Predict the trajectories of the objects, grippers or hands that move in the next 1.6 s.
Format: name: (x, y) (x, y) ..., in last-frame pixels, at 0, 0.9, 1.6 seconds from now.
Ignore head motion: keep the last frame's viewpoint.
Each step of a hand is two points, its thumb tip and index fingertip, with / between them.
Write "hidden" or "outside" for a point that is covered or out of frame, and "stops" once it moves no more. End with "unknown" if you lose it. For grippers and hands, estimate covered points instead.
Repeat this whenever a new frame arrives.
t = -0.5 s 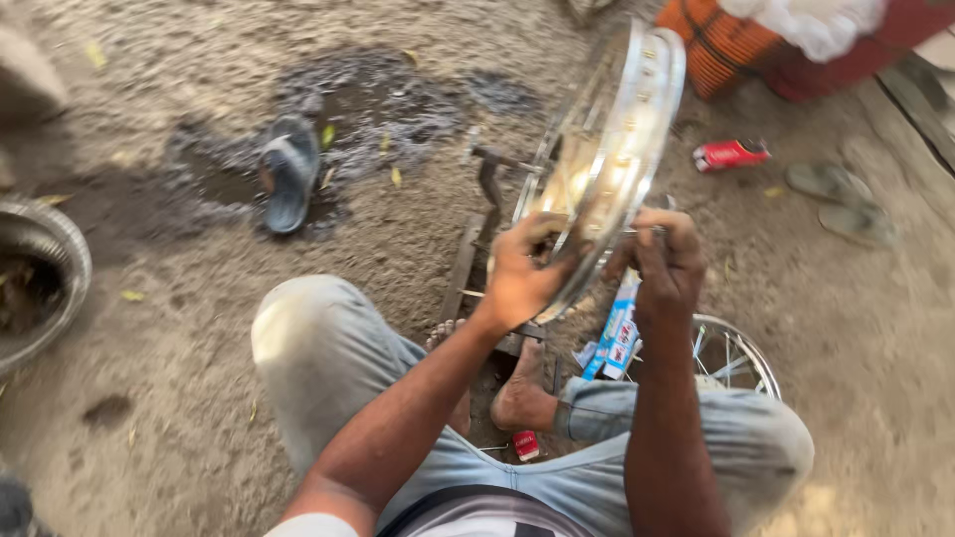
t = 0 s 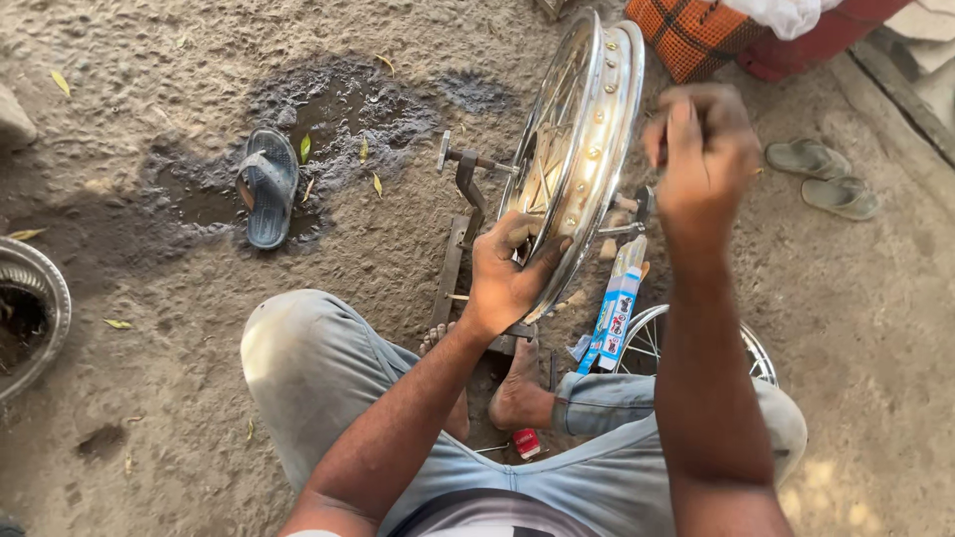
chrome spoked wheel rim: (575, 161) (573, 174) (559, 207)
right hand: (671, 106)/(659, 112) (639, 131)/(642, 108) (593, 212)/(605, 202)

